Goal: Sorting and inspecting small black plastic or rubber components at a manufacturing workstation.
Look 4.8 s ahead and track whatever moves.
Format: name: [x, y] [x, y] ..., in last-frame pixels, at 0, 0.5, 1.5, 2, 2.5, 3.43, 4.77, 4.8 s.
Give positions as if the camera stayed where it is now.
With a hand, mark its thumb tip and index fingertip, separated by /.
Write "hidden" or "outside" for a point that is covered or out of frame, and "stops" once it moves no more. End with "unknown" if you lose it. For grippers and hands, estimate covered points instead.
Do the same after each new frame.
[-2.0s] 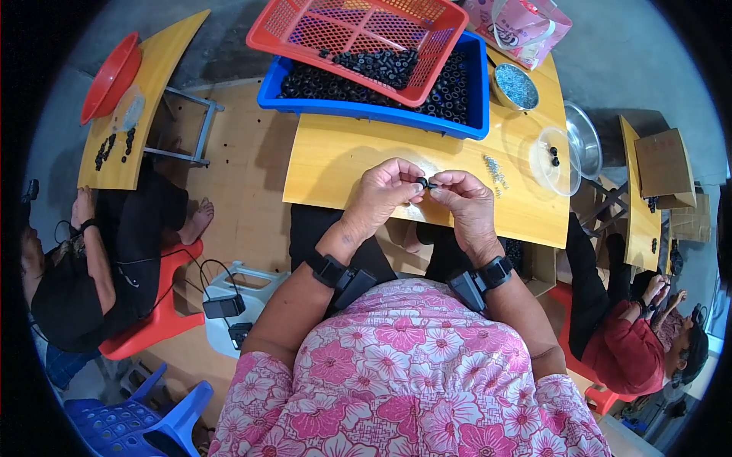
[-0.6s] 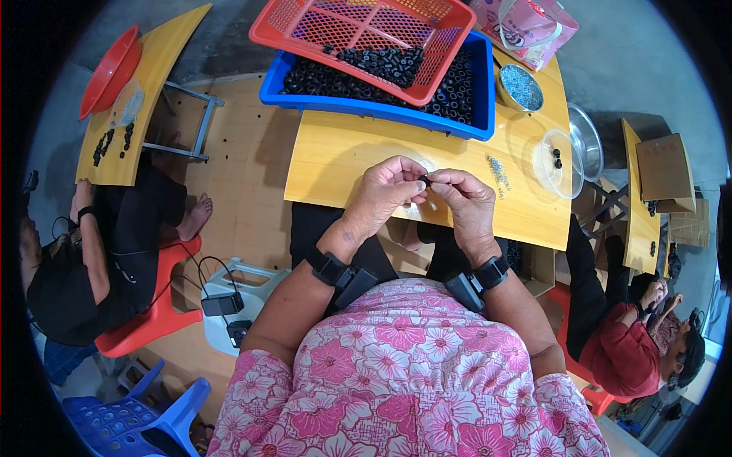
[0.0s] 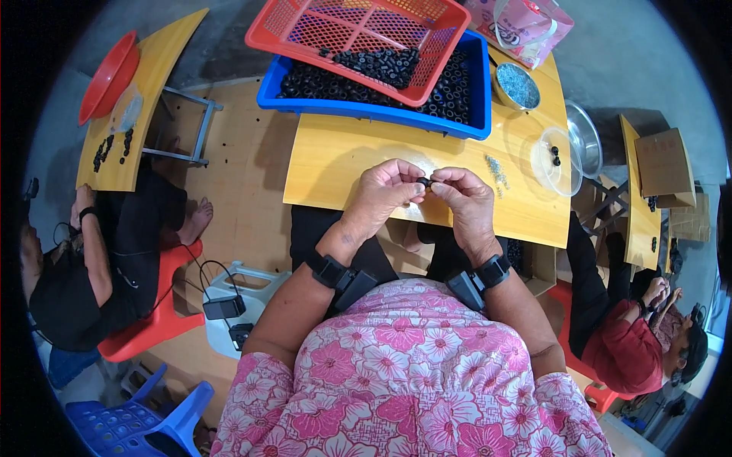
right hand: [436, 186]/[436, 175] [436, 185]/[436, 177] [434, 184]/[437, 178] [433, 185]/[435, 178] [434, 186]/[434, 177] [432, 182]/[427, 175] [430, 179]/[416, 167] [430, 179]/[414, 168]

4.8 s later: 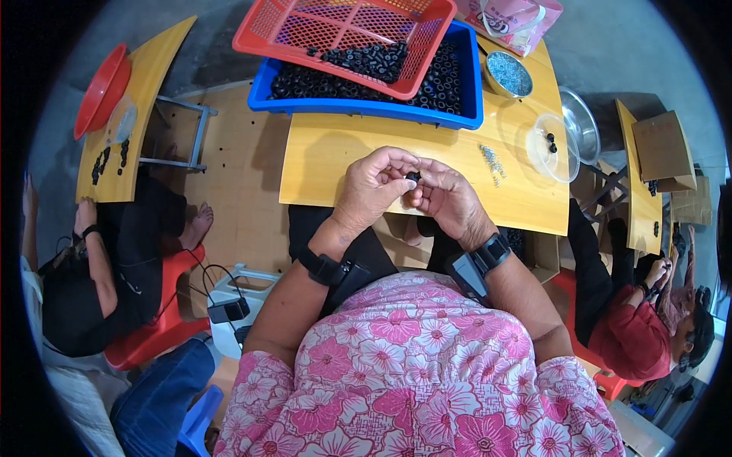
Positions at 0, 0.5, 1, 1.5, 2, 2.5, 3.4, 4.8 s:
left hand: [409, 183]/[412, 164] [408, 183]/[410, 163] [411, 188]/[411, 159] [412, 192]/[414, 166] [420, 186]/[419, 159] [416, 183]/[416, 161] [417, 186]/[416, 163] [407, 185]/[411, 182]
right hand: [424, 171]/[408, 161] [423, 166]/[416, 185] [415, 176]/[404, 178] [412, 189]/[404, 180] [418, 178]/[406, 173] unknown

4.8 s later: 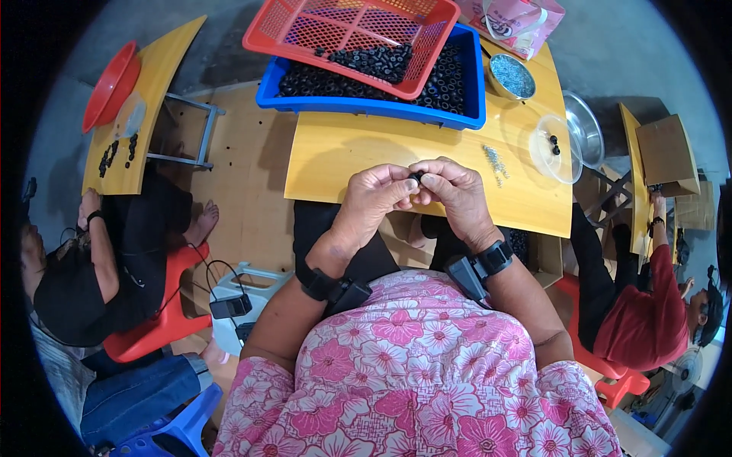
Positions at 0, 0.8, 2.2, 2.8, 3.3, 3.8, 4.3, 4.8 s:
right hand: [424, 178]/[413, 171] [432, 176]/[422, 168] [429, 177]/[421, 171] [425, 178]/[416, 166] [427, 175]/[417, 171] [427, 178]/[414, 183] [422, 177]/[415, 192] [416, 176]/[407, 187]

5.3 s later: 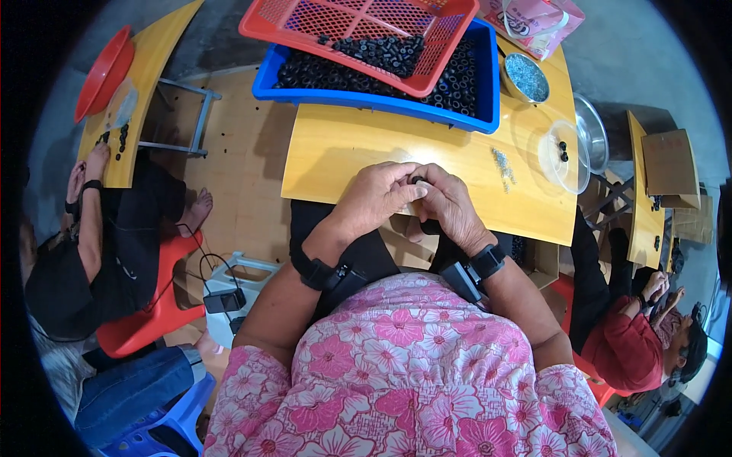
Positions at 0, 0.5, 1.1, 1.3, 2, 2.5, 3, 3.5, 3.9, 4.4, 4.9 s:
left hand: [422, 192]/[425, 171] [425, 189]/[429, 170] [425, 188]/[428, 171] [424, 186]/[429, 172] [422, 189]/[426, 162] [419, 182]/[421, 170] stops
right hand: [420, 183]/[410, 181] [422, 182]/[412, 181] [423, 182]/[412, 182] [423, 182]/[411, 182] [435, 166]/[416, 175] [436, 166]/[414, 175] [428, 166]/[419, 178] [429, 165]/[419, 164] [428, 168]/[418, 167] [428, 167]/[421, 169] [427, 171]/[414, 181]

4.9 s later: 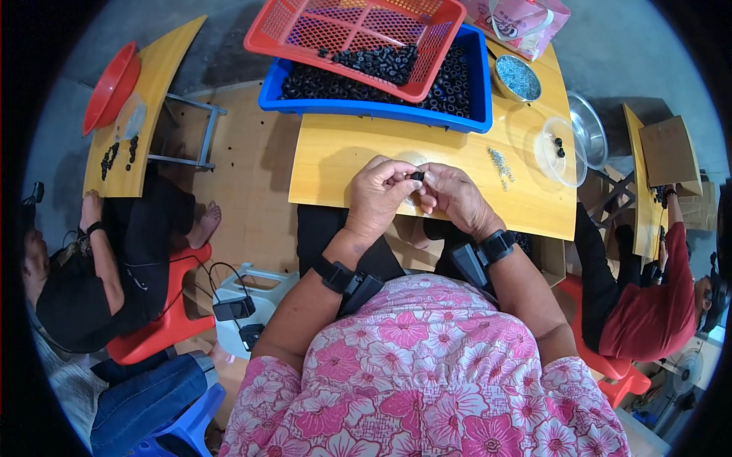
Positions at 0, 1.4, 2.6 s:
small black plastic component: [416, 176] [416, 174] [410, 203]
left hand: [415, 184]/[414, 172] [416, 184]/[417, 167] [405, 213]/[407, 202]
right hand: [427, 173]/[414, 184] [427, 169]/[412, 178] [423, 197]/[408, 193]

